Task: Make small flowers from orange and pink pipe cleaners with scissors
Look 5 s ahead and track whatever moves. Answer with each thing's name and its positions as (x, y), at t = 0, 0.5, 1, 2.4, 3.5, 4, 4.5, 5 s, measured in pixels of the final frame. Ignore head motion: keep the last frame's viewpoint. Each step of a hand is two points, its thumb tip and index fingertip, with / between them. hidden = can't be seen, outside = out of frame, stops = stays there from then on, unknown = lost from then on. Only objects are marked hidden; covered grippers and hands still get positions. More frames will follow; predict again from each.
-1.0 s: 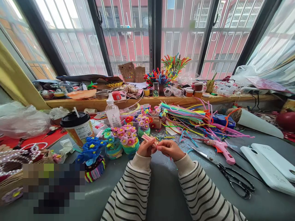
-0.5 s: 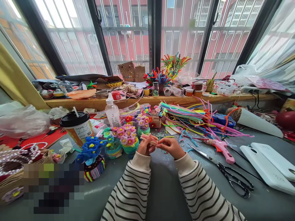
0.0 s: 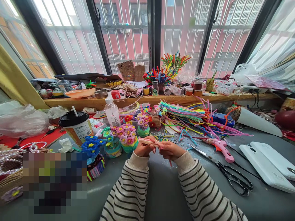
bunch of short pale orange pipe cleaner pieces: (150, 142) (149, 136) (150, 137) (149, 137) (148, 136) (148, 138) (148, 138) (152, 139)
left hand: (152, 146)/(154, 143) (154, 139)/(154, 140) (155, 138)/(154, 141) (155, 138)/(156, 144) (155, 137)/(155, 141) (155, 137)/(155, 142) (154, 138)/(152, 146) (118, 184)/(120, 180)
right hand: (161, 147)/(160, 151) (159, 144)/(158, 147) (156, 146)/(157, 147) (158, 144)/(156, 147) (157, 142)/(157, 147) (156, 144)/(156, 146) (156, 144)/(156, 145) (158, 142)/(158, 144)

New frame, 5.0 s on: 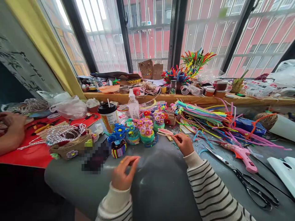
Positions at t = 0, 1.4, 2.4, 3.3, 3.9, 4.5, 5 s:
bunch of short pale orange pipe cleaner pieces: (167, 133) (164, 136) (164, 136) (171, 128) (167, 128) stops
left hand: (139, 162)/(140, 160) (105, 160)/(95, 148) (105, 159)/(98, 148) (154, 143)/(155, 141) (173, 129)/(174, 131) (174, 129)/(174, 135) (173, 129)/(174, 132)

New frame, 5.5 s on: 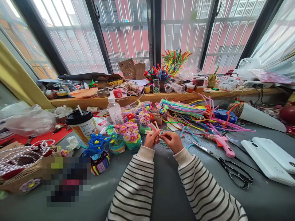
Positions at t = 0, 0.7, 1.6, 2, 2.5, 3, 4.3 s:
bunch of short pale orange pipe cleaner pieces: (155, 130) (157, 130) (153, 132) (153, 133) (156, 128) (163, 132) (164, 130)
long pink pipe cleaner: hidden hidden hidden hidden hidden (152, 151) (162, 151)
left hand: (160, 130)/(161, 133) (162, 135)/(164, 137) (160, 131)/(156, 139) (160, 132)/(156, 138) (159, 131)/(160, 133) (164, 135)/(164, 141) (166, 137)/(166, 140)
right hand: (161, 137)/(162, 139) (165, 138)/(165, 141) (161, 137)/(160, 138) (161, 137)/(161, 139) (161, 136)/(161, 139) (165, 131)/(165, 135) (168, 130)/(166, 133)

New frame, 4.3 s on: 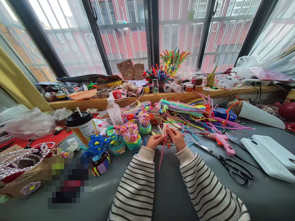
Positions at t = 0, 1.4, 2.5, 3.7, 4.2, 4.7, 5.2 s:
long pink pipe cleaner: (162, 151) (162, 151) (162, 150) (163, 151) (169, 149) (165, 149) (166, 147)
left hand: (166, 136)/(166, 140) (165, 136)/(163, 135) (165, 136)/(164, 137) (164, 134)/(162, 137) (162, 133)/(162, 135) stops

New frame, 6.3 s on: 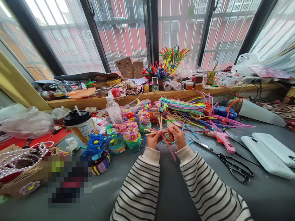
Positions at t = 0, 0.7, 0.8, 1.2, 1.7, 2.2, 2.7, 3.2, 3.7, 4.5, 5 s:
bunch of short pale orange pipe cleaner pieces: (158, 128) (155, 127) (158, 127) (162, 128) (162, 129) (164, 128) (164, 128) (165, 130) (163, 129) (158, 136) (155, 133)
long pink pipe cleaner: (168, 144) (160, 143) (162, 145) (160, 148) (160, 147) (165, 151) (162, 146) (157, 150) (157, 147) (162, 131) (156, 128)
left hand: (162, 131)/(162, 132) (157, 129)/(157, 131) (159, 131)/(160, 132) (165, 134)/(165, 139) (159, 130)/(159, 129) (163, 131)/(160, 132) (164, 136)/(166, 137) (168, 140)/(167, 146) (165, 135)/(165, 141) (154, 130)/(160, 131) (163, 127)/(169, 123)
right hand: (169, 127)/(169, 131) (167, 130)/(166, 132) (167, 130)/(166, 131) (165, 132)/(164, 133) (165, 132)/(164, 135) (165, 134)/(164, 138) (167, 130)/(166, 134) (165, 134)/(161, 135) (167, 130)/(168, 133) (178, 122)/(173, 117) (172, 126)/(170, 117)

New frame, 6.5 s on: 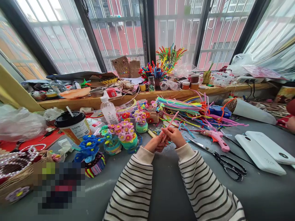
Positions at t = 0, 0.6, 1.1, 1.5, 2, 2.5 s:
long pink pipe cleaner: (169, 125) (172, 124) (175, 125) (176, 124) (174, 124) (167, 120)
left hand: (163, 131)/(167, 142) (160, 133)/(163, 132) (159, 133)/(158, 131) (157, 132)/(158, 131) (158, 135)/(158, 132) (155, 133)/(154, 130)
right hand: (163, 130)/(163, 135) (165, 128)/(165, 133) (166, 127)/(164, 127) (168, 127)/(163, 125) (168, 126)/(164, 125) (224, 163)/(222, 157)

